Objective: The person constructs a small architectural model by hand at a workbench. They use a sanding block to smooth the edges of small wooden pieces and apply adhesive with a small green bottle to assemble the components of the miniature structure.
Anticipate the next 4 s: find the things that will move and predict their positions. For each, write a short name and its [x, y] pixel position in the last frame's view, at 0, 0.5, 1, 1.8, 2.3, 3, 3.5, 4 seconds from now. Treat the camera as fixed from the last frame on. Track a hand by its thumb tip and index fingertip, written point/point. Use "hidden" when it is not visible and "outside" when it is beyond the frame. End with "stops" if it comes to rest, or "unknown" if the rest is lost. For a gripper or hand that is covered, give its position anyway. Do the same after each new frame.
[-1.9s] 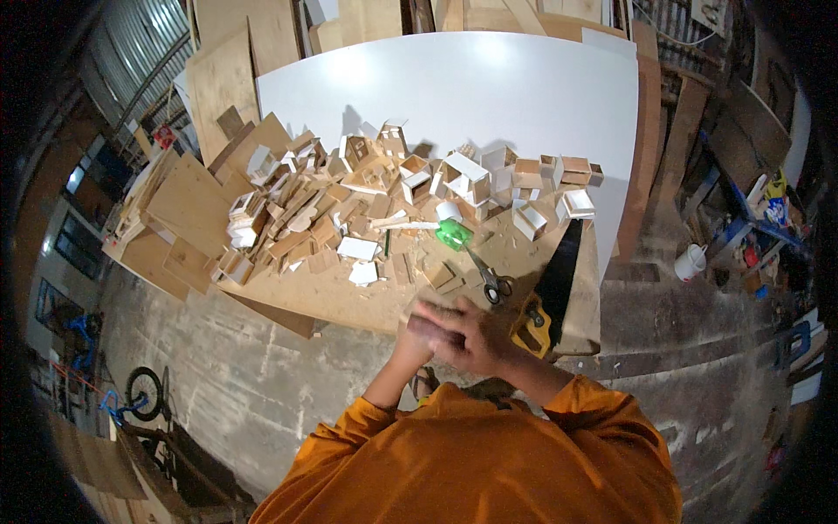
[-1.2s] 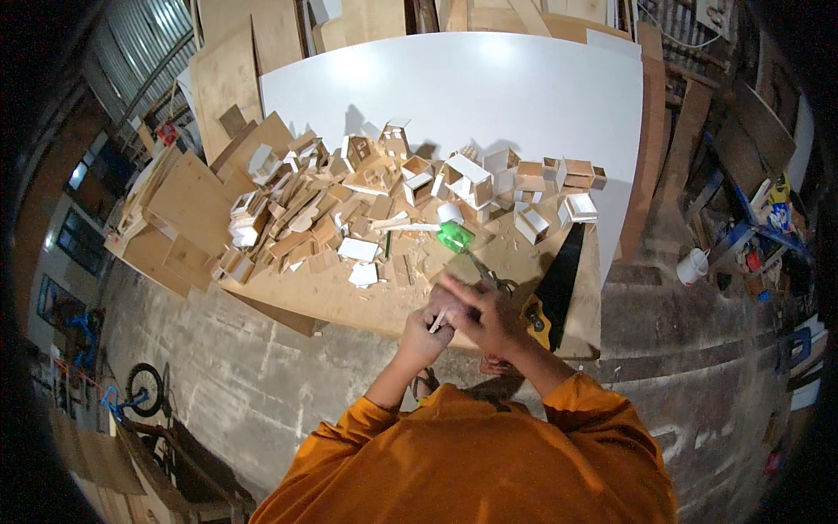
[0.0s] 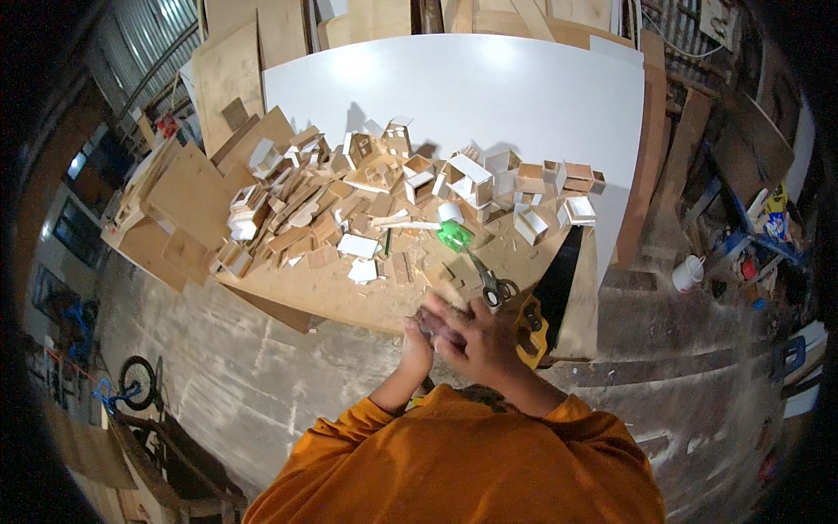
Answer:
dark reddish sanding block: [440, 326] [465, 322] [492, 337] [481, 353] [454, 373] [482, 315] [456, 361] [460, 349]
small square plywood panel with a white face: [436, 327] [445, 342] [451, 339] [468, 363] [463, 354] [456, 341] hidden hidden
left hand: [402, 315]/[440, 300] [428, 323]/[458, 323] [468, 350]/[468, 337] [477, 358]/[482, 336] [470, 358]/[475, 330] [463, 348]/[461, 327] [470, 350]/[471, 321] [470, 361]/[474, 332]
right hand: [443, 342]/[436, 298] [464, 337]/[461, 295] [488, 352]/[493, 311] [480, 360]/[483, 317] [460, 367]/[452, 329] [480, 330]/[478, 289] [460, 356]/[451, 316] [461, 354]/[448, 318]

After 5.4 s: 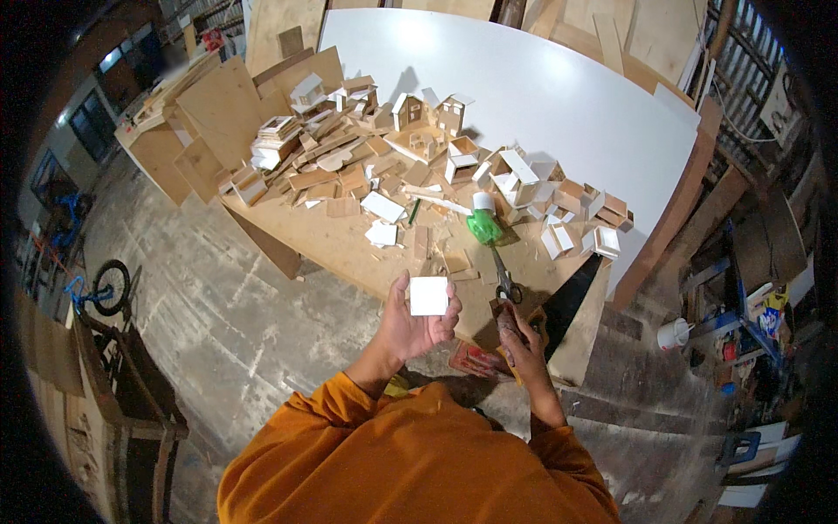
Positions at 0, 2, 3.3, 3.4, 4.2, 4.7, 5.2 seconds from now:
small square plywood panel with a white face: [428, 296] [412, 251] [379, 214] stops
small green plastic glue bottle: [484, 227] [484, 227] [409, 227] [408, 227] [406, 242] [409, 242] [402, 233]
left hand: [401, 268]/[451, 290] [412, 251]/[422, 250] [408, 248]/[412, 212] [406, 246]/[410, 210] [402, 257]/[409, 221] [406, 257]/[411, 223] [398, 252]/[403, 217]
right hand: [504, 331]/[508, 310] [428, 228]/[427, 228] [418, 239]/[429, 198] [423, 240]/[435, 203] [413, 252]/[402, 263] [415, 253]/[407, 257] [433, 237]/[422, 284]

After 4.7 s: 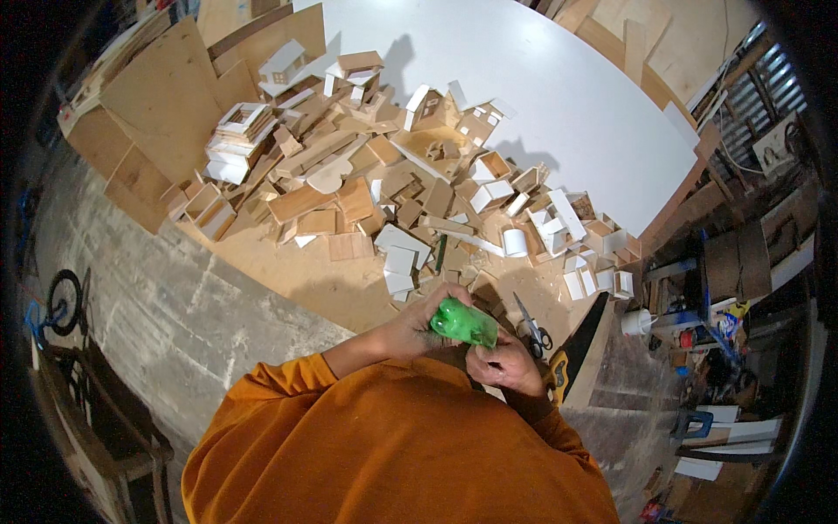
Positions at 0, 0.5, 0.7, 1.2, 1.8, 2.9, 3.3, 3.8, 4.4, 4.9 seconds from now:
small green plastic glue bottle: [463, 324] [465, 325] [471, 322] [469, 316] [451, 286] [470, 314] [468, 316] [467, 326] stops
left hand: [460, 342]/[467, 303] [459, 346]/[469, 308] [463, 349]/[475, 311] [463, 339]/[475, 295] [453, 311]/[451, 265] [460, 331]/[469, 302] [460, 335]/[471, 307] [458, 340]/[472, 310] [460, 348]/[477, 312] [458, 341]/[476, 310]
right hand: [479, 345]/[465, 345] [498, 326]/[486, 378] [505, 337]/[501, 387] [492, 335]/[490, 373] [477, 339]/[472, 320] [491, 357]/[473, 369] [472, 368]/[457, 367] [480, 390]/[441, 363] [496, 404]/[453, 392] [486, 382]/[452, 362]

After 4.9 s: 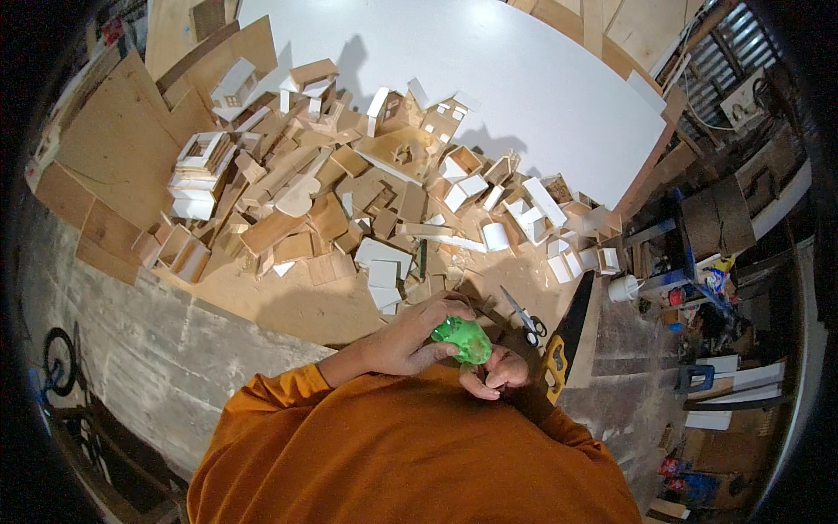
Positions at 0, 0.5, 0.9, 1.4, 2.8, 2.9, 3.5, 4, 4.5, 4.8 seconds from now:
small green plastic glue bottle: [462, 339] [459, 315] [455, 314] [453, 313] [462, 330] [461, 331] [461, 320] [461, 325] [443, 316] [373, 280]
left hand: [455, 350]/[468, 317] [448, 338]/[457, 303] [448, 338]/[455, 302] [448, 337]/[450, 301] [446, 348]/[459, 314] [449, 349]/[457, 313] [455, 340]/[458, 306] [450, 342]/[456, 313] [438, 333]/[435, 304] [374, 287]/[364, 268]
right hand: [489, 385]/[453, 371] [488, 349]/[456, 341] [474, 341]/[460, 359] [472, 341]/[467, 354] [486, 342]/[490, 389] [479, 344]/[486, 389] [466, 335]/[467, 369] [461, 339]/[454, 360] [467, 351]/[438, 336] [474, 344]/[457, 319]

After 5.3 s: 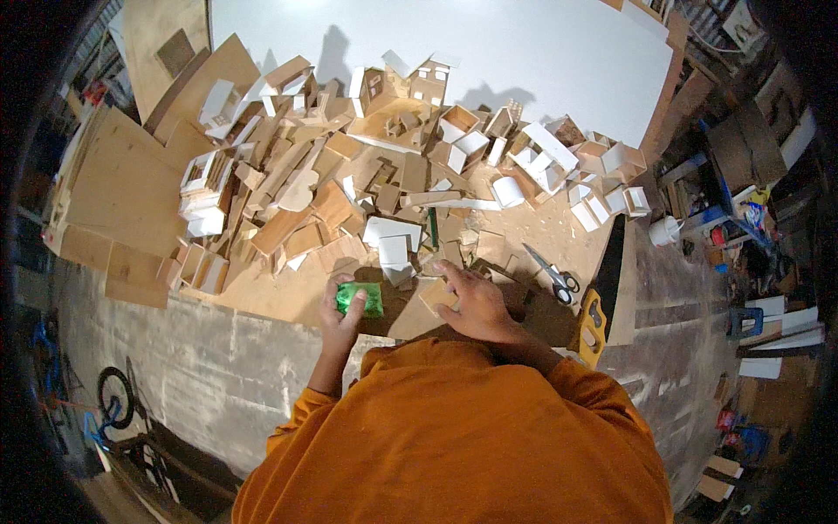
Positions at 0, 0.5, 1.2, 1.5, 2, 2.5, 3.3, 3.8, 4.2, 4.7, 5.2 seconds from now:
small square plywood panel with a white face: [393, 250] [393, 250] [414, 244] [416, 254] [423, 276] [408, 283] hidden hidden hidden hidden [413, 265]
small green plastic glue bottle: [360, 299] [362, 291] [374, 281] [376, 265] [357, 268] stops
small white gable-shaped plywood piece: [398, 274] [398, 274] hidden hidden hidden [407, 284] [404, 269] [406, 264] [409, 260] [402, 261] [407, 268]
left hand: [362, 291]/[353, 281] [361, 277]/[346, 268] [385, 297]/[367, 261] [390, 268]/[381, 243] [410, 291]/[435, 271] [413, 305]/[411, 259] [415, 292]/[404, 251] [422, 286]/[398, 244] [423, 284]/[399, 243] [415, 283]/[394, 245] [419, 292]/[404, 248]
right hand: [443, 307]/[443, 262] [417, 281]/[413, 229] [429, 238]/[438, 198] [434, 248]/[444, 206] [441, 273]/[437, 233] [448, 289]/[420, 264] [450, 292]/[425, 270] [448, 284]/[430, 254] [439, 285]/[419, 239] [443, 289]/[422, 258] [445, 289]/[434, 269]

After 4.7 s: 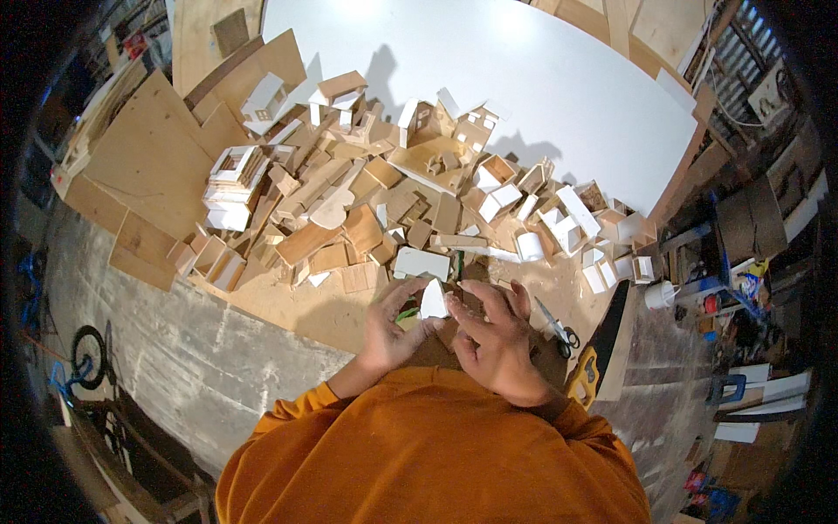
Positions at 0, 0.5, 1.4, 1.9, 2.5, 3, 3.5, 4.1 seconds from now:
small square plywood panel with a white face: hidden [448, 308] [465, 314] [472, 306] [475, 302] [477, 301] [474, 332] [471, 344]
small white gable-shaped plywood piece: [433, 300] [438, 307] [420, 312] [431, 317] [430, 331] [435, 330] [436, 332] [439, 341]
left hand: [441, 322]/[427, 283] [444, 331]/[438, 288] [423, 335]/[421, 296] [426, 341]/[435, 305] [414, 332]/[445, 315] [426, 341]/[443, 311] [437, 358]/[440, 308] [445, 369]/[448, 319]
right hand: [468, 332]/[456, 301] [469, 332]/[463, 313] [474, 322]/[460, 285] [476, 314]/[473, 274] [477, 313]/[485, 262] [476, 310]/[489, 260] [474, 331]/[473, 274] [469, 345]/[461, 285]

